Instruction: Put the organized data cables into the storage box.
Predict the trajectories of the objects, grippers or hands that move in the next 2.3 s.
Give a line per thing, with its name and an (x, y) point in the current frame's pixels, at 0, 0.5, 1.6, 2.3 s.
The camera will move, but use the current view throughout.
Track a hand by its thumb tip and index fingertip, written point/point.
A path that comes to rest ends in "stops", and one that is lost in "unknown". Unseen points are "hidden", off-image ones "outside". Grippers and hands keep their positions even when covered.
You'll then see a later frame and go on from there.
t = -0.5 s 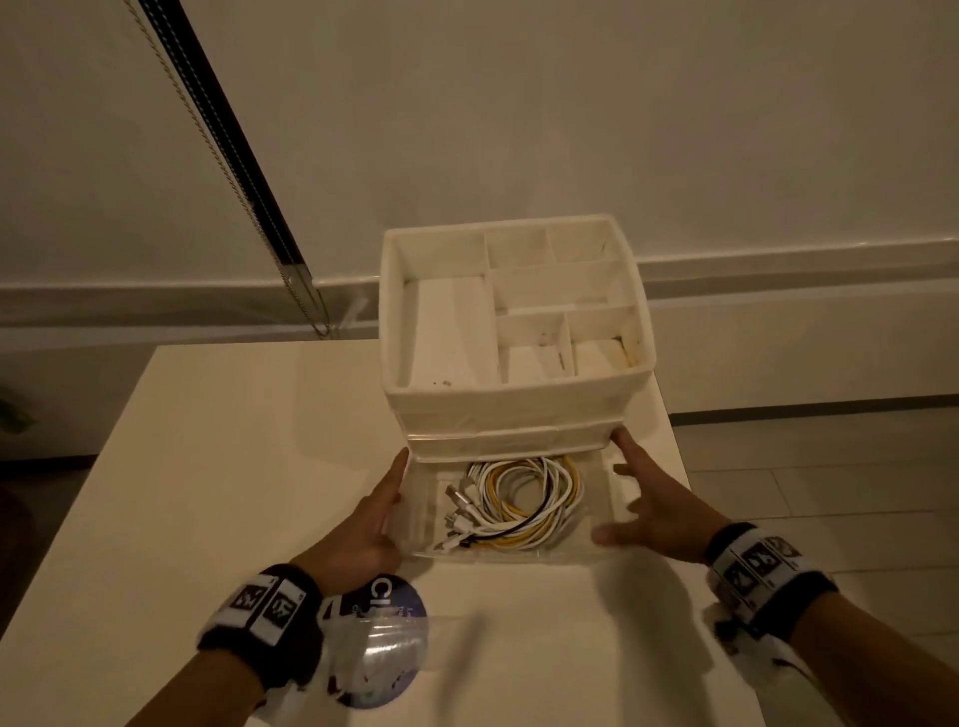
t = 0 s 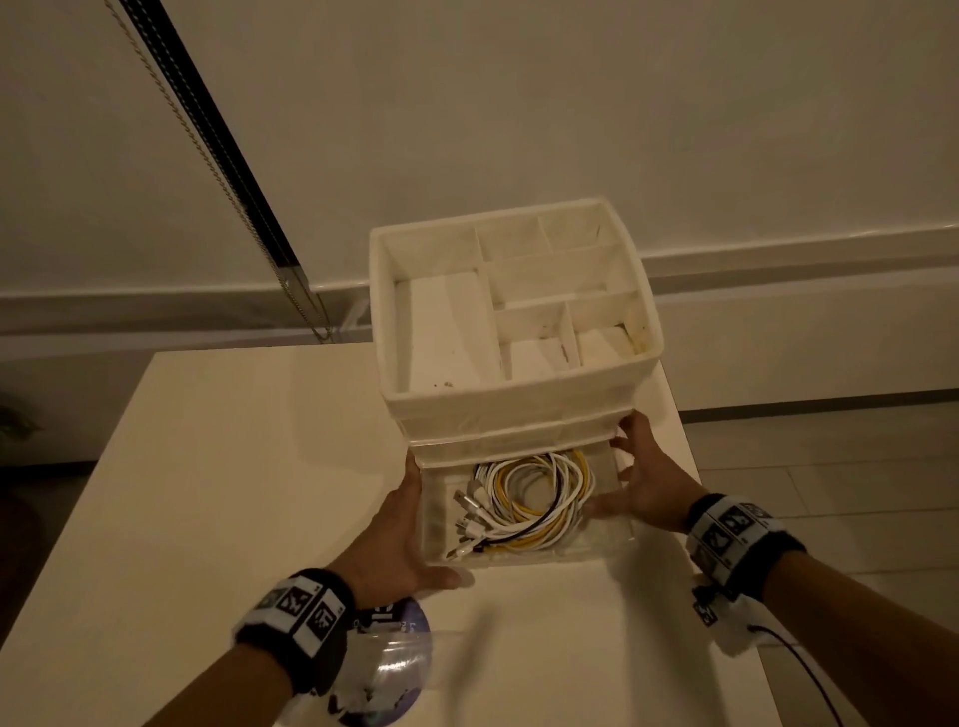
clear plastic drawer: (523, 507) (522, 507) (515, 481) (518, 483)
coiled bundle of white, yellow and black data cables: (526, 501) (522, 503) (519, 480) (515, 479)
left hand: (483, 583)/(428, 435) (490, 565)/(409, 446) (469, 520)/(439, 436) (489, 471)/(440, 433)
right hand: (582, 513)/(606, 404) (599, 576)/(599, 422) (582, 514)/(601, 421) (544, 468)/(597, 426)

